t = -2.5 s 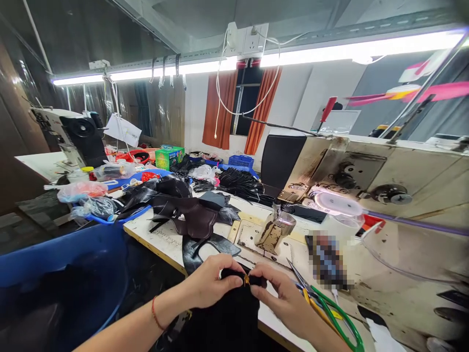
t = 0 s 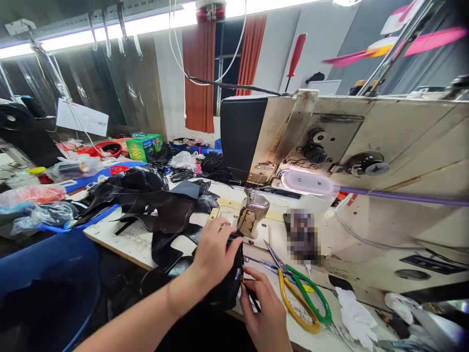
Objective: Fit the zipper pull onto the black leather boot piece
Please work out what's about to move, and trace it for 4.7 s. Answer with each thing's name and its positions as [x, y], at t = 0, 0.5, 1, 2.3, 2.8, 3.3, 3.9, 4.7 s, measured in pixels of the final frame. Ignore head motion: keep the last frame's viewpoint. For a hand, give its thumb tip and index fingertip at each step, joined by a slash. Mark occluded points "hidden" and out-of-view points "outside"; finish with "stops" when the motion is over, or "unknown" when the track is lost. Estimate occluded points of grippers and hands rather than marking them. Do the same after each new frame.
black leather boot piece: [224, 276] [217, 258] [215, 260] [210, 274] [193, 248] [203, 236] [203, 231] [205, 231]
gold zipper pull: [243, 277] [241, 271] [230, 276] [227, 261] hidden hidden [215, 217] [217, 214]
left hand: [235, 241]/[232, 240] [228, 283]/[229, 281] [221, 277]/[223, 282] [218, 254]/[238, 248] [211, 229]/[220, 231] [216, 213]/[224, 200] [218, 209]/[220, 207] [220, 204]/[219, 207]
right hand: [246, 288]/[243, 290] [248, 278]/[247, 282] [233, 285]/[235, 289] unknown

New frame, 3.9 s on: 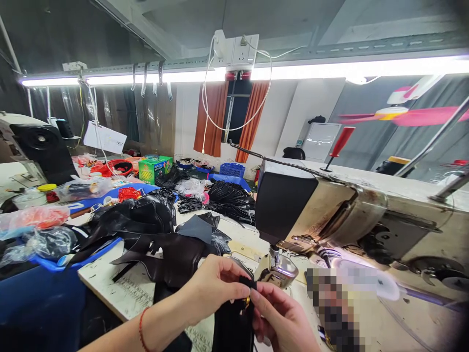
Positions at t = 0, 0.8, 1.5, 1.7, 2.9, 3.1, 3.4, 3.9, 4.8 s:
black leather boot piece: [233, 323] [233, 320] [235, 321] [236, 321] [240, 336] [244, 335] [243, 334] [246, 335] [250, 325]
gold zipper pull: [247, 301] [247, 293] hidden hidden hidden [248, 286] hidden hidden hidden
left hand: [252, 293]/[250, 283] [253, 283]/[248, 282] [257, 282]/[252, 291] [256, 282]/[251, 291] [255, 282]/[250, 294] [250, 278]/[245, 287] [248, 277]/[243, 286] [251, 277]/[246, 286] [251, 273]/[248, 283]
right hand: [251, 288]/[250, 293] [254, 291]/[256, 290] [258, 311]/[248, 293] [262, 313]/[249, 294] [256, 309]/[246, 300] [260, 300]/[248, 298] [254, 312]/[239, 296] [263, 316]/[246, 299] [256, 288]/[249, 273]

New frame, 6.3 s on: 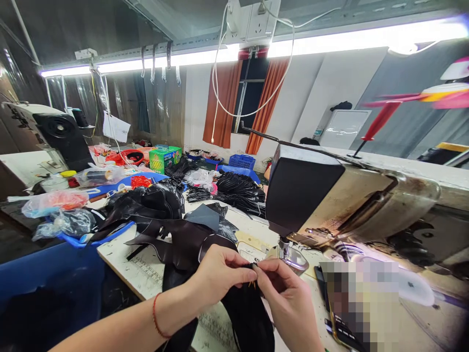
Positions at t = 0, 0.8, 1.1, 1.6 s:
black leather boot piece: [248, 315] [244, 305] [245, 304] [241, 299]
left hand: [259, 276]/[256, 277] [256, 265]/[251, 267] [258, 261]/[250, 266] [249, 249]/[238, 255]
right hand: [255, 268]/[257, 275] [249, 295]/[247, 281] [260, 290]/[246, 272] [264, 301]/[248, 282]

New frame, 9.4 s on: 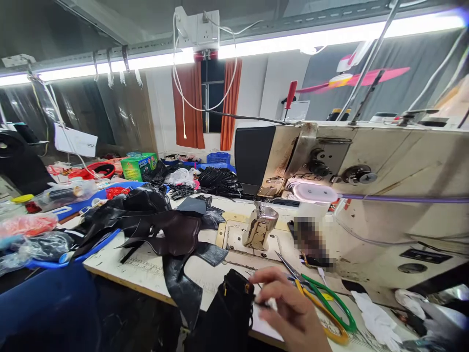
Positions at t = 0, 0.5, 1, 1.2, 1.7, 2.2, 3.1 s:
black leather boot piece: [227, 313] [224, 313] [223, 325] [213, 340] [224, 345] outside [219, 269]
gold zipper pull: [247, 288] [242, 293] [240, 300] [232, 306] [237, 312] [237, 315] [223, 247]
right hand: [265, 297]/[263, 295] [244, 301]/[241, 291] [236, 309]/[247, 311] [230, 320]/[239, 316] [245, 311]/[246, 308] [242, 311]/[244, 316] [240, 254]/[231, 250]

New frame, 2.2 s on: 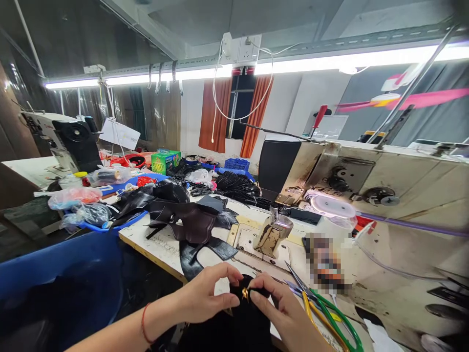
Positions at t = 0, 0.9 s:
black leather boot piece: [236, 323] [238, 248]
gold zipper pull: [245, 294] [243, 232]
left hand: [236, 302]/[243, 285] [242, 254]/[245, 229]
right hand: [250, 290]/[249, 298] [256, 242]/[250, 236]

